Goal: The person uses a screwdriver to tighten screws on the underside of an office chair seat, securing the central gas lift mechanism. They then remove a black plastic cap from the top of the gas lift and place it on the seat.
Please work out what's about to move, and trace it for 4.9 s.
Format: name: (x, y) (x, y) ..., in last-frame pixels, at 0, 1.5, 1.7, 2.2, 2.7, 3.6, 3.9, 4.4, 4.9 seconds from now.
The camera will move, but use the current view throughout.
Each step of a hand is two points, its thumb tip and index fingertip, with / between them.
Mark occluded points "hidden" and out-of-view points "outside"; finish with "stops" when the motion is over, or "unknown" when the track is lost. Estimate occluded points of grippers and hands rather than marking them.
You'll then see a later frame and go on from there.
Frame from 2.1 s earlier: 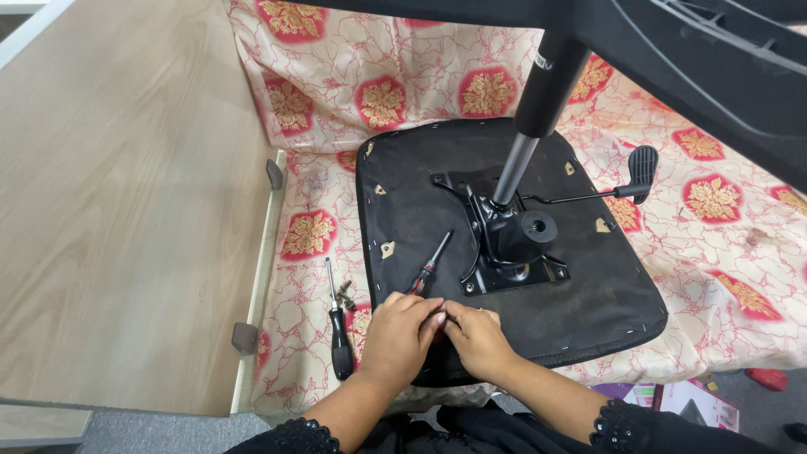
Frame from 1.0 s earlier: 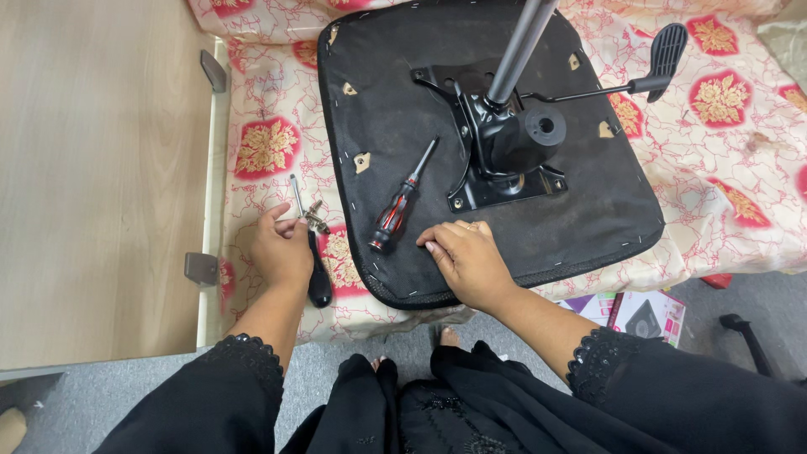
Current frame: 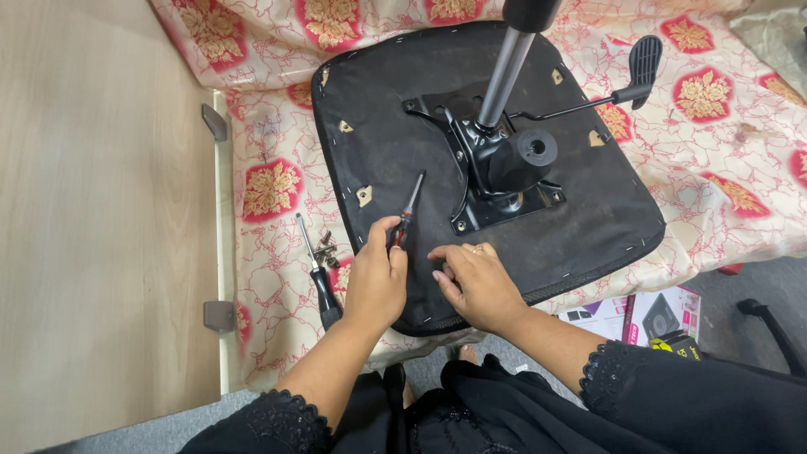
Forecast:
red and black screwdriver: (403, 221) (730, 82) (672, 48) (571, 5) (534, 19) (523, 32) (520, 34) (514, 44) (513, 47)
black office chair: (489, 166) (539, 179) (541, 170) (508, 146) (510, 146) (511, 147) (509, 146) stops
left hand: (400, 247)/(397, 219) (579, 232)/(572, 209) (566, 217)/(556, 193) (561, 137)/(549, 122) (543, 135)/(536, 136) stops
right hand: (436, 278)/(433, 260) (733, 68)/(740, 67) (671, 30)/(695, 19) outside (526, 7)/outside (547, 14)/(527, 19) (511, 12)/outside (497, 26)/outside (501, 34)/(509, 9)

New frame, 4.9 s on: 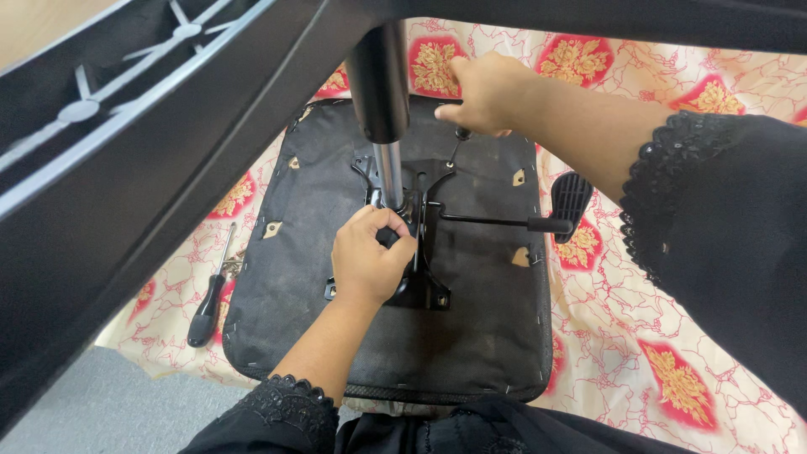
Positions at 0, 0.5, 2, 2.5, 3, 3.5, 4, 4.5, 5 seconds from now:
red and black screwdriver: (462, 131) (462, 131) (477, 145) (462, 127) (476, 109) (473, 113) (469, 119) (465, 136) (464, 124)
right hand: (450, 115)/(471, 90) (450, 117)/(463, 100) (480, 140)/(500, 134) (464, 140)/(466, 113) (474, 89)/(485, 64) (473, 93)/(483, 67) (479, 121)/(471, 99) (448, 107)/(443, 78) (477, 120)/(464, 111)

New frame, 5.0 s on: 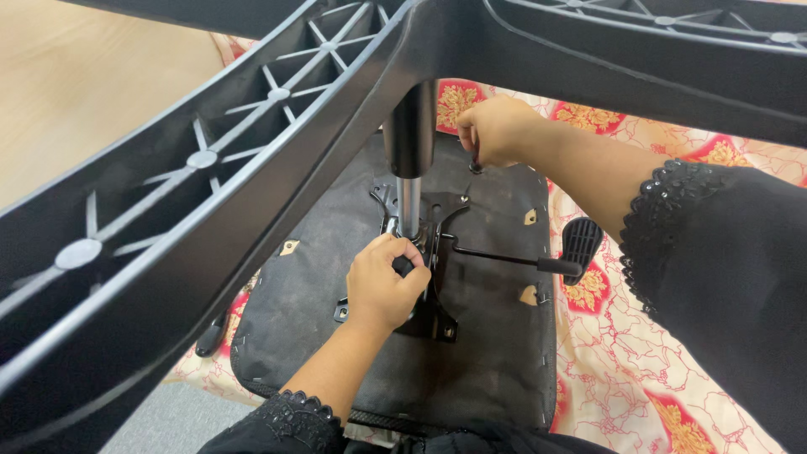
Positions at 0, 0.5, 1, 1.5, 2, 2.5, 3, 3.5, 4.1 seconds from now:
right hand: (487, 160)/(475, 152) (491, 161)/(476, 140) (484, 164)/(475, 149) (479, 147)/(479, 124) (467, 130)/(482, 128) (475, 150)/(486, 139) (463, 150)/(465, 141) (477, 152)/(485, 146) (451, 155)/(468, 128)

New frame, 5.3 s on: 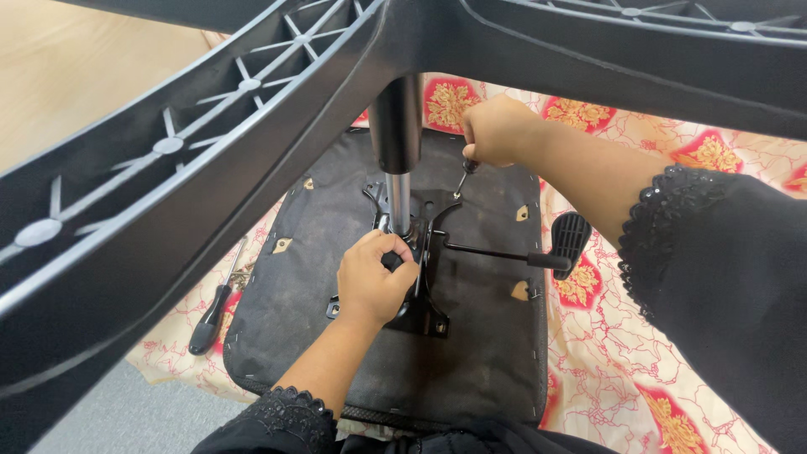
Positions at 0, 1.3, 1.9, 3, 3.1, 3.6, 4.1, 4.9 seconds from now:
right hand: (472, 155)/(479, 146) (476, 157)/(472, 151) (452, 150)/(460, 143) (461, 139)/(478, 128) (468, 144)/(475, 138) (457, 143)/(458, 139) (463, 153)/(501, 156) (468, 159)/(480, 159)

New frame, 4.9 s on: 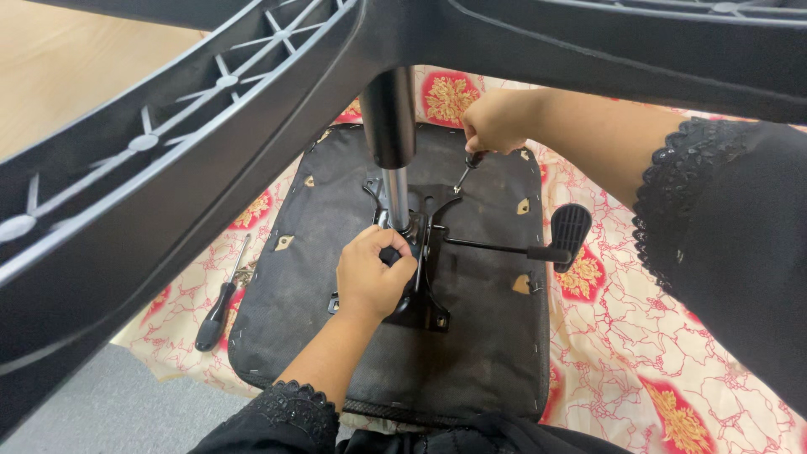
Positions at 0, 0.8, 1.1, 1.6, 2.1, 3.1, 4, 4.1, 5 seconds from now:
right hand: (472, 152)/(484, 151) (477, 144)/(466, 135) (485, 139)/(468, 134) (467, 137)/(461, 112) (490, 136)/(468, 143) (476, 142)/(505, 146) (465, 136)/(478, 113) (473, 129)/(498, 137) (478, 152)/(471, 137)

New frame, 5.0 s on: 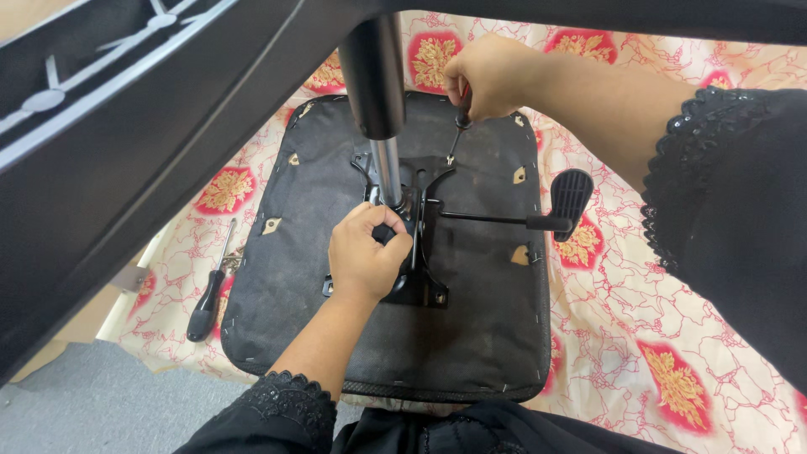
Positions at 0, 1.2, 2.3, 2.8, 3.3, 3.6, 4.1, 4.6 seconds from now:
right hand: (472, 119)/(464, 103) (489, 109)/(466, 99) (442, 93)/(449, 80) (459, 89)/(491, 102) (487, 97)/(461, 106) (447, 93)/(448, 85) (463, 102)/(477, 100) (461, 108)/(454, 82)

